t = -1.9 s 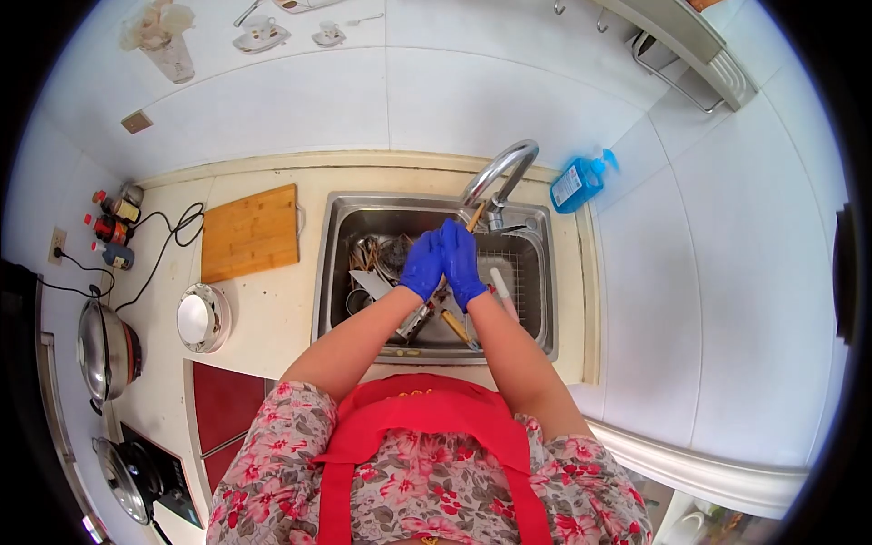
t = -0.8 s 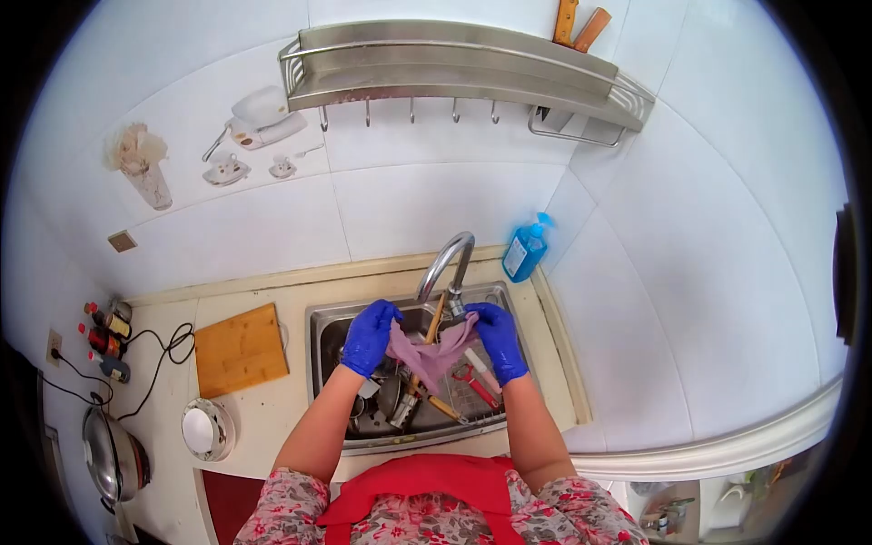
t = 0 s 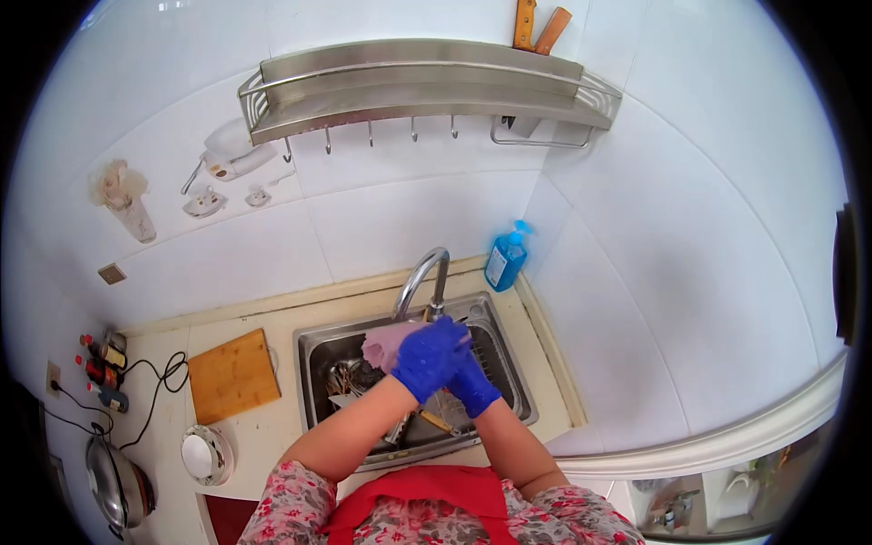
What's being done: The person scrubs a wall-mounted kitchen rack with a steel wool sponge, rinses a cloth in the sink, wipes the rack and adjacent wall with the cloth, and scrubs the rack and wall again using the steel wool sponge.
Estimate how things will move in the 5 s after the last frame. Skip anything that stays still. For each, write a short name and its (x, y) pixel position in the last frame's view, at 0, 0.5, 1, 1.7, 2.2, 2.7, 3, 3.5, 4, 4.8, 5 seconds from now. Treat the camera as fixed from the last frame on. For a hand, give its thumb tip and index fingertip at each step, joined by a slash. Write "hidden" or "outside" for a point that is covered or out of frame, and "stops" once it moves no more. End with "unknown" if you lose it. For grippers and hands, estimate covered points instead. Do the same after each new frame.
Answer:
pink cleaning cloth: (391, 343) (471, 296) (476, 315) (542, 108) (566, 127) (500, 99) (571, 114) (490, 94) (461, 101) (404, 93) (424, 118)
left hand: (466, 344)/(467, 334) (486, 356)/(499, 339) (431, 296)/(424, 299) (335, 165)/(333, 124) (338, 141)/(335, 100) (337, 141)/(333, 102) (337, 141)/(332, 102) (334, 147)/(328, 104) (325, 150)/(319, 105) (316, 155)/(302, 108) (311, 162)/(294, 113)
right hand: (425, 351)/(423, 331) (468, 304)/(457, 290) (450, 303)/(448, 286) (520, 101)/(522, 85) (530, 88)/(536, 91) (479, 95)/(470, 88) (550, 97)/(545, 92) (479, 98)/(479, 97) (456, 108)/(455, 100) (389, 93)/(384, 87) (385, 98)/(377, 94)

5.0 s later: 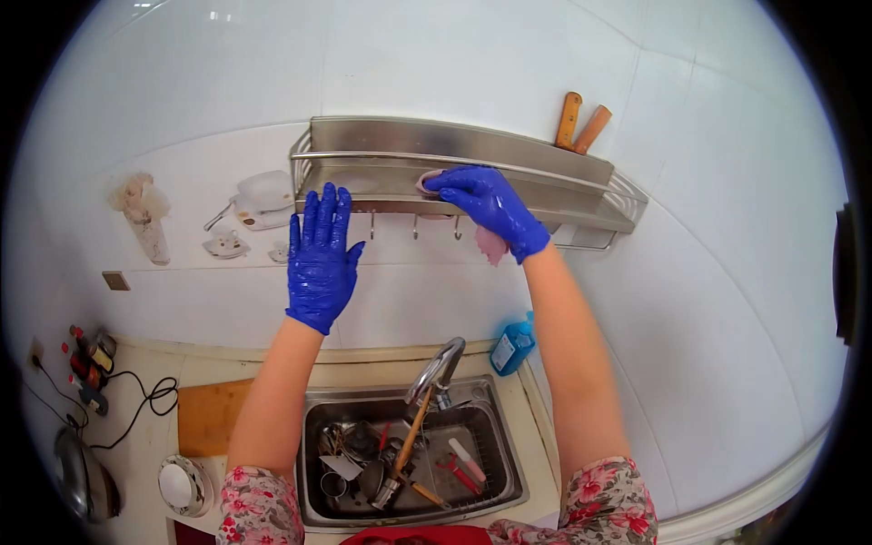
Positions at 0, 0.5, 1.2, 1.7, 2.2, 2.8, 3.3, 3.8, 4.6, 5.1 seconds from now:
pink cleaning cloth: (474, 222) (417, 203) (367, 192) (403, 210) (546, 217) (401, 170) (613, 192) (538, 189) (585, 192) (625, 256)
left hand: (354, 244)/(346, 191) (350, 247)/(339, 195) (341, 250)/(321, 203) (329, 260)/(307, 213) (347, 239)/(331, 184) (344, 242)/(344, 189) stops
right hand: (440, 195)/(431, 187) (423, 205)/(420, 183) (352, 208)/(340, 201) (405, 201)/(386, 199) (572, 169)/(563, 165) (414, 184)/(402, 172) (605, 193)/(598, 186) (551, 214)/(552, 189) (589, 191)/(580, 192) (642, 238)/(634, 240)

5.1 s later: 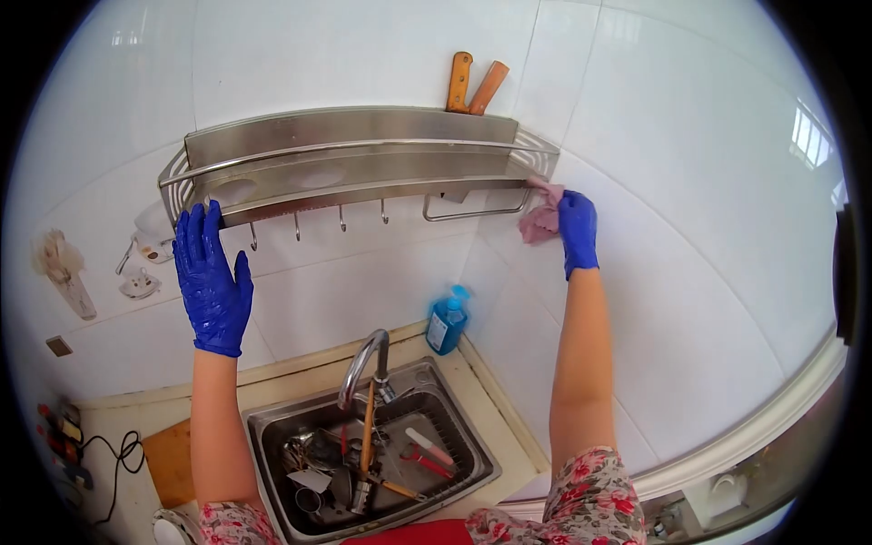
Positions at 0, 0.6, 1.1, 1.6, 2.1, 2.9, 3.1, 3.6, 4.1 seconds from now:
pink cleaning cloth: (542, 214) (323, 138) (418, 184) (273, 209) (211, 153) (224, 140) (217, 148) (339, 77) (271, 122)
left hand: (230, 256)/(213, 200) (231, 257)/(210, 201) (230, 265)/(204, 207) (220, 277)/(195, 214) (230, 256)/(206, 201) (228, 255)/(204, 195) (224, 257)/(205, 196) stops
right hand: (558, 192)/(550, 196) (334, 152)/(322, 144) (428, 170)/(410, 157) (284, 200)/(256, 188) (191, 130)/(190, 126) (228, 128)/(221, 114) (203, 134)/(195, 129) (337, 48)/(339, 44) (260, 95)/(271, 92)

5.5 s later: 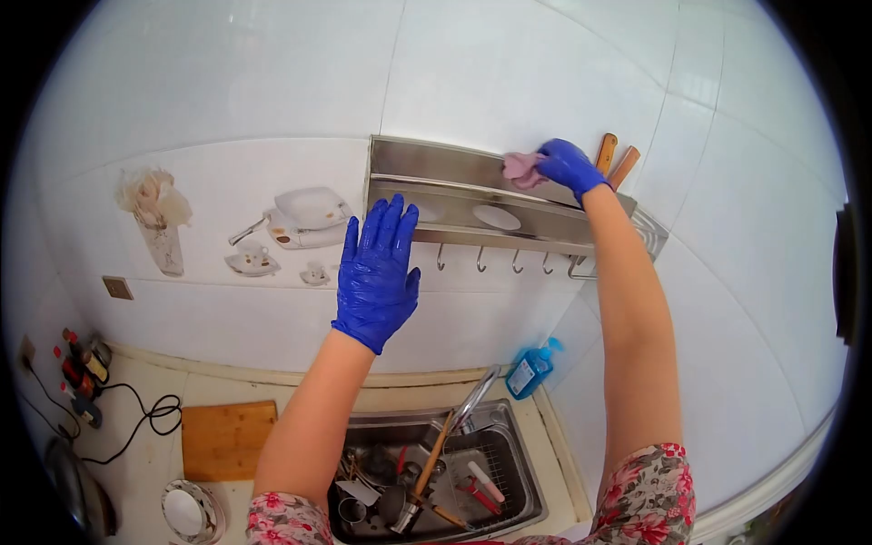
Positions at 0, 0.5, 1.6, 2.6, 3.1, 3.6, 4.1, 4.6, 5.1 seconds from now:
pink cleaning cloth: (525, 169) (456, 163) (501, 182) (492, 203) (487, 203) (459, 202) (406, 197) (390, 179) (397, 200)
right hand: (536, 164)/(541, 163) (474, 153)/(476, 145) (519, 177)/(521, 173) (504, 196)/(505, 191) (471, 194)/(470, 188) (464, 192)/(465, 190) (388, 187)/(392, 190) (394, 170)/(385, 164) (398, 194)/(389, 193)

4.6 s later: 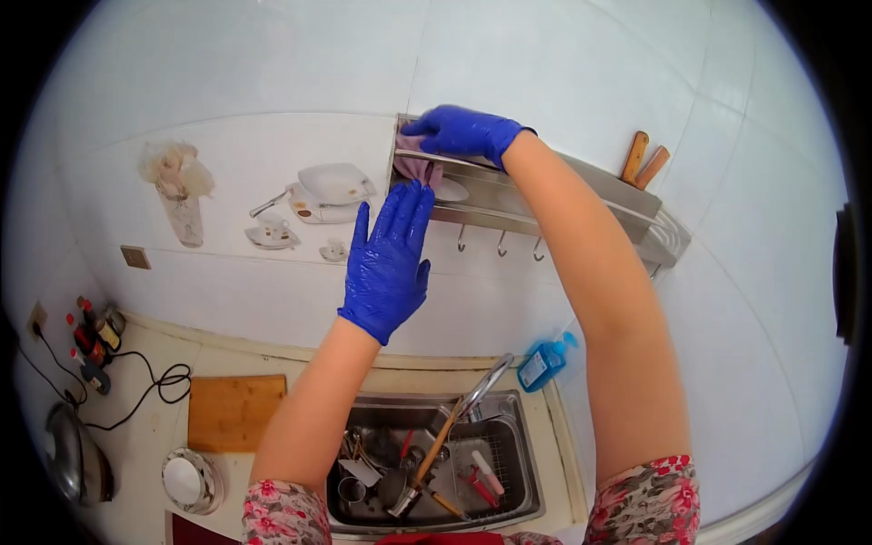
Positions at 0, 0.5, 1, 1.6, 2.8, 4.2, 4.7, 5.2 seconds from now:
pink cleaning cloth: (416, 159) (421, 181) (581, 147) (434, 226) (556, 231) (510, 217) (559, 205) (631, 223)
left hand: (423, 262)/(429, 193) (418, 263)/(427, 194) (405, 261)/(409, 200) (392, 262)/(396, 199) (398, 261)/(393, 203) (434, 264)/(449, 203) (450, 270)/(456, 202) (443, 265)/(457, 200)
right hand: (420, 150)/(411, 144) (422, 175)/(413, 174) (621, 138)/(625, 116) (414, 215)/(409, 190) (574, 238)/(568, 220) (508, 218)/(503, 209) (559, 206)/(562, 202) (631, 219)/(634, 221)

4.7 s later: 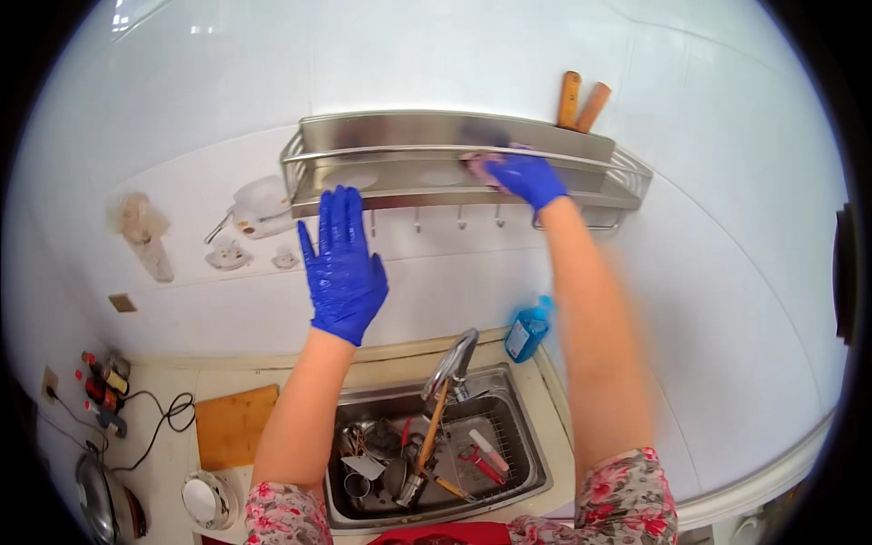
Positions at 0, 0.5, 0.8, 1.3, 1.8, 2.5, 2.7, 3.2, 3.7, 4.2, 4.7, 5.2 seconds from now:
pink cleaning cloth: (488, 166) (575, 170) (585, 175) (688, 176) (619, 144) (615, 244) (582, 220) (566, 269) (616, 244) (619, 195) (600, 176) (542, 190)
left hand: (368, 257)/(351, 191) (360, 254)/(351, 189) (360, 252)/(353, 188) (363, 249)/(354, 189) (354, 242)/(350, 186) (357, 244)/(356, 189) (351, 245)/(352, 188) (348, 245)/(349, 191) unknown
right hand: (487, 168)/(493, 163) (573, 166)/(579, 167) (586, 180)/(598, 176) (691, 188)/(691, 168) (622, 147)/(615, 138) (619, 262)/(623, 236) (598, 220)/(604, 207) (572, 279)/(575, 264) (627, 260)/(629, 235) (629, 200)/(629, 193) (598, 175)/(601, 179) (536, 181)/(536, 174)

